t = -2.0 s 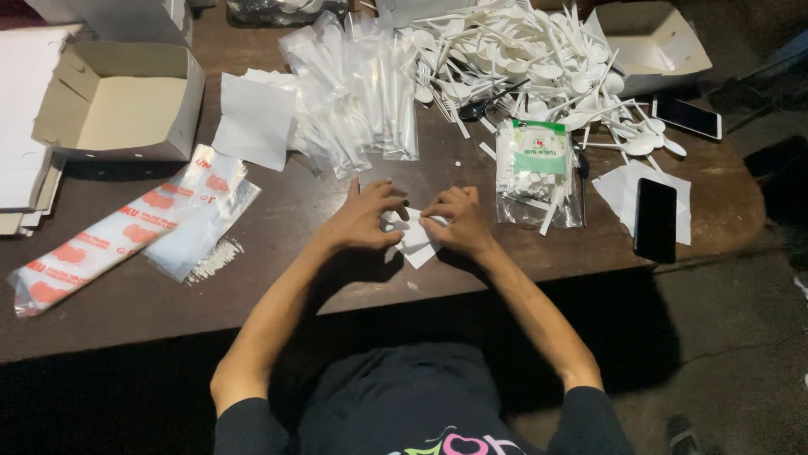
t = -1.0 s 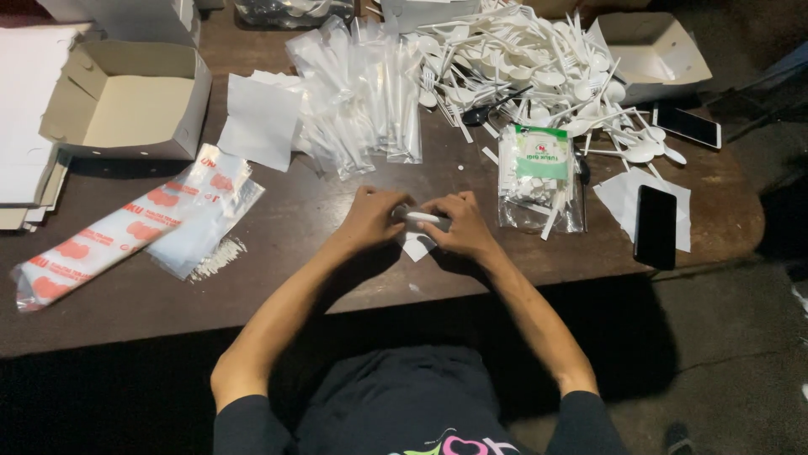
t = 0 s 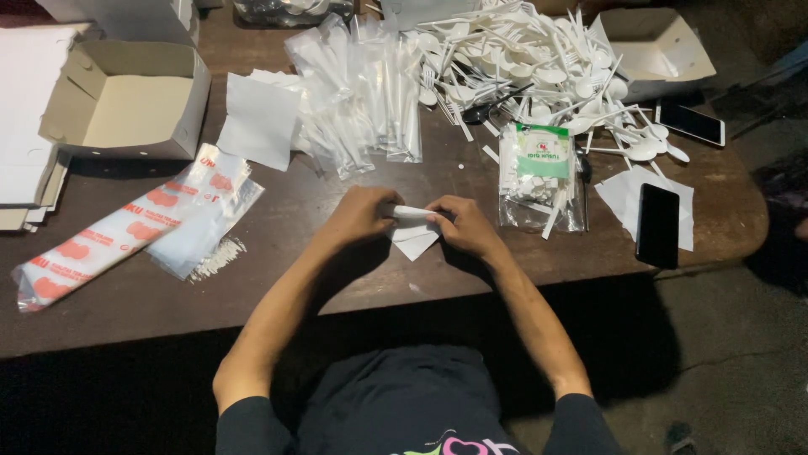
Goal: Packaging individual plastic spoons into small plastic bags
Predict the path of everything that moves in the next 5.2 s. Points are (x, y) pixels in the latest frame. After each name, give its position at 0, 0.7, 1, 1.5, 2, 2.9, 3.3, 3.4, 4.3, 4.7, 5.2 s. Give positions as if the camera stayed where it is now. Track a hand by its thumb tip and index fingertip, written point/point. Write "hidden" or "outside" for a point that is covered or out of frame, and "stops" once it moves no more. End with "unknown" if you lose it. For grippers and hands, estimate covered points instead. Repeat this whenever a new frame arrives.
plastic spoon wrapped in white napkin: (413, 222) (412, 221) (408, 225) (404, 225) (405, 226) (405, 220) (408, 219) (408, 218) (395, 218) stops
left hand: (394, 226)/(400, 206) (402, 223)/(407, 189) (407, 213)/(409, 212) (404, 226)/(407, 215) (400, 234)/(404, 217) (401, 229)/(402, 215) (399, 222)/(400, 209) (396, 218)/(396, 207) (309, 201)/(306, 191) (196, 249)/(185, 238) (180, 243)/(176, 241)
right hand: (427, 216)/(425, 211) (427, 213)/(423, 210) (433, 216)/(419, 214) (423, 220)/(420, 215) (420, 220)/(415, 211) (415, 227)/(418, 215) (417, 221)/(415, 212) (419, 218)/(417, 211) (365, 195)/(367, 193) (245, 241)/(242, 226) (243, 237)/(212, 213)

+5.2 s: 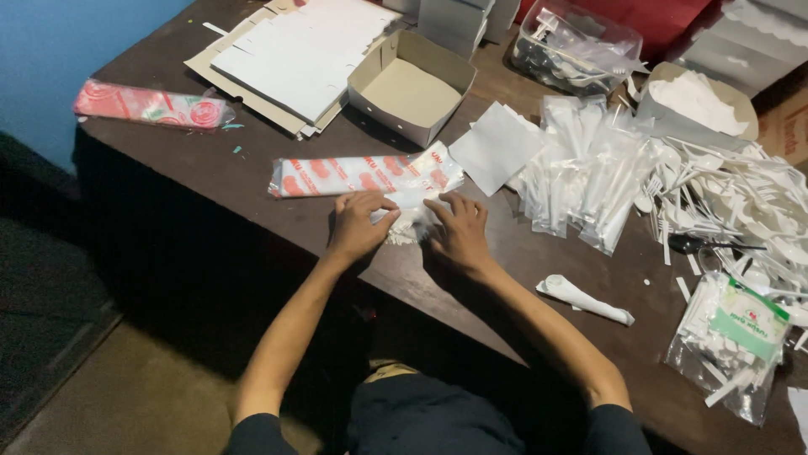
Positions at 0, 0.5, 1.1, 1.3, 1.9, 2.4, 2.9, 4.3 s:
plastic spoon wrapped in white napkin: (583, 300) (583, 300) (583, 300) (583, 300) (583, 300) (583, 300) (583, 300) (598, 278)
small clear plastic bag: (407, 205) (535, 250) (601, 274) (604, 269) (597, 275) (597, 274) (602, 276) (590, 277)
left hand: (397, 213)/(395, 210) (516, 225)/(516, 223) (600, 295)/(623, 266) (599, 279)/(595, 262) (601, 271)/(593, 266) (609, 276)/(617, 262) (609, 263)/(612, 263) (605, 250)/(611, 239)
right hand: (432, 232)/(427, 202) (573, 252)/(586, 229) (607, 274)/(636, 254) (605, 277)/(653, 254) (615, 278)/(646, 259) (612, 278)/(648, 269) (625, 278)/(621, 279) (599, 292)/(610, 279)

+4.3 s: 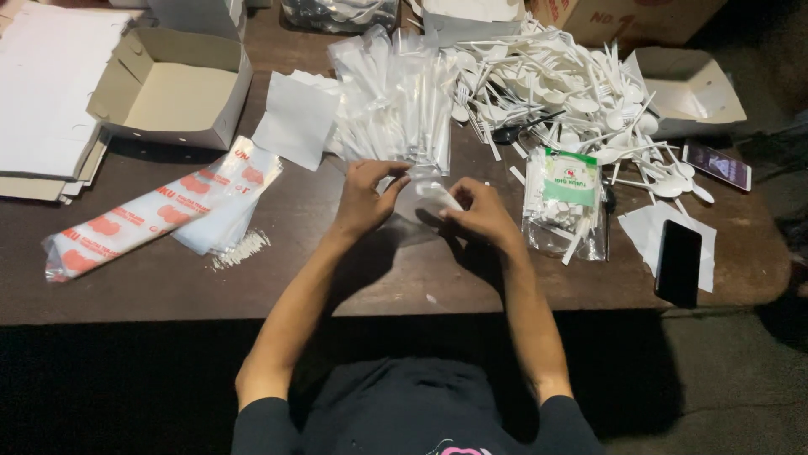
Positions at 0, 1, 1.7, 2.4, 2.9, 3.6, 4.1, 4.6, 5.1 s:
plastic spoon wrapped in white napkin: (442, 202) (487, 176) (478, 176) (462, 181) (450, 192) (429, 208) (420, 227) (416, 242) (421, 230)
small clear plastic bag: (414, 210) (423, 214) (427, 221) (424, 225) (416, 233) (416, 236) (416, 237) (416, 245) (422, 230)
left hand: (412, 179)/(411, 167) (423, 194)/(425, 183) (424, 199)/(428, 186) (437, 208)/(434, 199) (438, 219)/(441, 192) (436, 217)/(435, 199) (438, 219)/(434, 198) (432, 210)/(430, 189) (418, 183)/(417, 183)
right hand: (442, 216)/(448, 199) (483, 175)/(518, 170) (472, 176)/(525, 158) (448, 186)/(503, 155) (439, 194)/(499, 156) (445, 193)/(456, 181) (444, 193)/(446, 189) (441, 204)/(432, 198) (444, 190)/(454, 170)

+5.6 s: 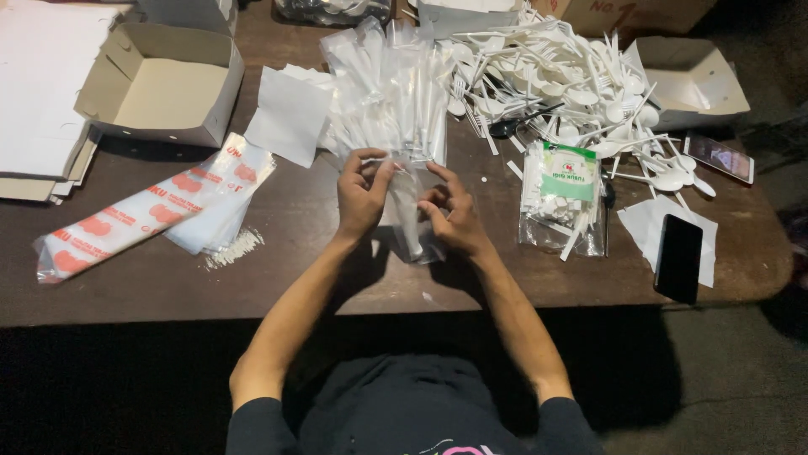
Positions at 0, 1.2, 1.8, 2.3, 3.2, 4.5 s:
plastic spoon wrapped in white napkin: (407, 214) (403, 216) (405, 214) (410, 222) (441, 255) (431, 258)
small clear plastic bag: (408, 214) (404, 216) (408, 214) (413, 222) (446, 256) (436, 263)
left hand: (390, 163)/(387, 153) (395, 162)/(392, 165) (370, 145)/(366, 141) (399, 169)/(385, 148) (448, 199)/(451, 192) (468, 206)/(472, 198)
right hand: (421, 202)/(429, 161) (421, 202)/(420, 207) (426, 199)/(425, 207) (430, 199)/(428, 200) (522, 229)/(524, 230) (581, 260)/(587, 269)

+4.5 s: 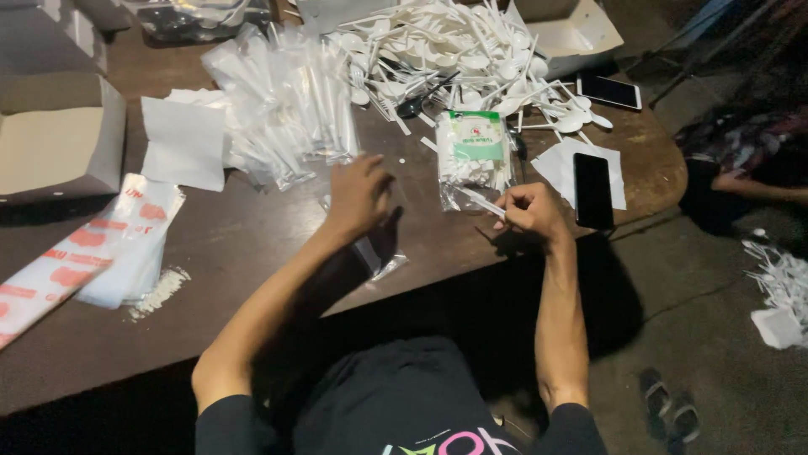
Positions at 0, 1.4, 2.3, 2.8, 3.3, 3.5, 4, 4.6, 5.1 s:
plastic spoon wrapped in white napkin: (365, 248) (339, 238) (337, 241) (333, 239) (332, 238) (333, 237) (331, 231) (329, 227) (301, 203)
small clear plastic bag: (371, 252) (338, 235) (336, 240) (332, 237) (332, 237) (332, 236) (331, 229) (329, 225) (301, 203)
paper-wrapped toothpick: (486, 203) (335, 175) (329, 188) hidden hidden hidden hidden hidden hidden
left hand: (387, 189)/(390, 181) (335, 205)/(303, 165) (317, 194)/(301, 160) (312, 189)/(290, 156) (307, 188)/(284, 155) (311, 191)/(289, 156) (303, 186)/(282, 154) (321, 178)/(309, 156) (265, 163)/(286, 156)
right hand: (503, 214)/(509, 221) (356, 151)/(339, 153) (328, 181)/(327, 166) (318, 187)/(322, 176) (320, 184)/(320, 176) (323, 186)/(318, 181) (324, 182)/(322, 151) (326, 178)/(322, 163) (297, 224)/(298, 156)

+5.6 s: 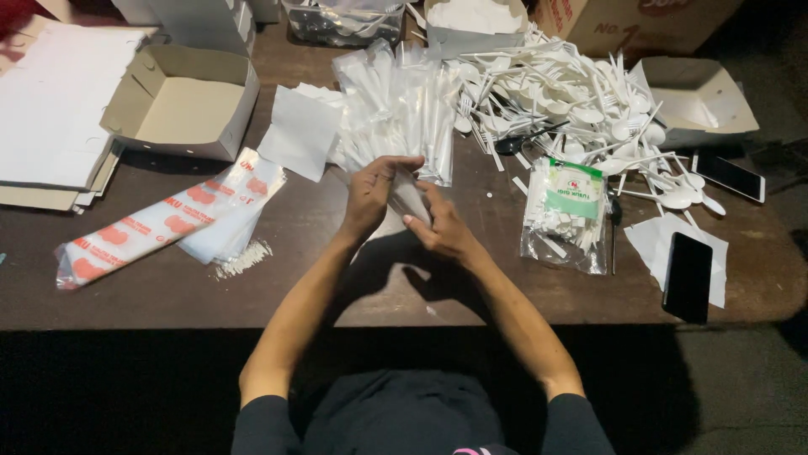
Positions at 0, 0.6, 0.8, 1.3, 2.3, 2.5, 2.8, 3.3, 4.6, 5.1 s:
plastic spoon wrapped in white napkin: (410, 198) (406, 198) (407, 198) (410, 204) (405, 208) (404, 207) (402, 206) (399, 203) (390, 191) (388, 188)
small clear plastic bag: (410, 198) (406, 198) (407, 198) (410, 204) (405, 208) (404, 207) (402, 206) (399, 203) (390, 191) (388, 188)
left hand: (392, 156)/(415, 157) (391, 163)/(413, 173) (394, 164)/(414, 175) (396, 169)/(418, 180) (396, 181)/(409, 192) (400, 183)/(415, 193) (402, 186)/(421, 194) (372, 164)/(399, 170) (360, 156)/(361, 155) (346, 154)/(347, 154)
right hand: (407, 218)/(411, 184) (397, 209)/(412, 208) (398, 208)/(415, 212) (396, 215)/(417, 216) (404, 204)/(412, 215) (403, 197)/(412, 211) (408, 204)/(415, 217) (408, 210)/(406, 204) (421, 189)/(431, 197) (429, 184)/(431, 184)

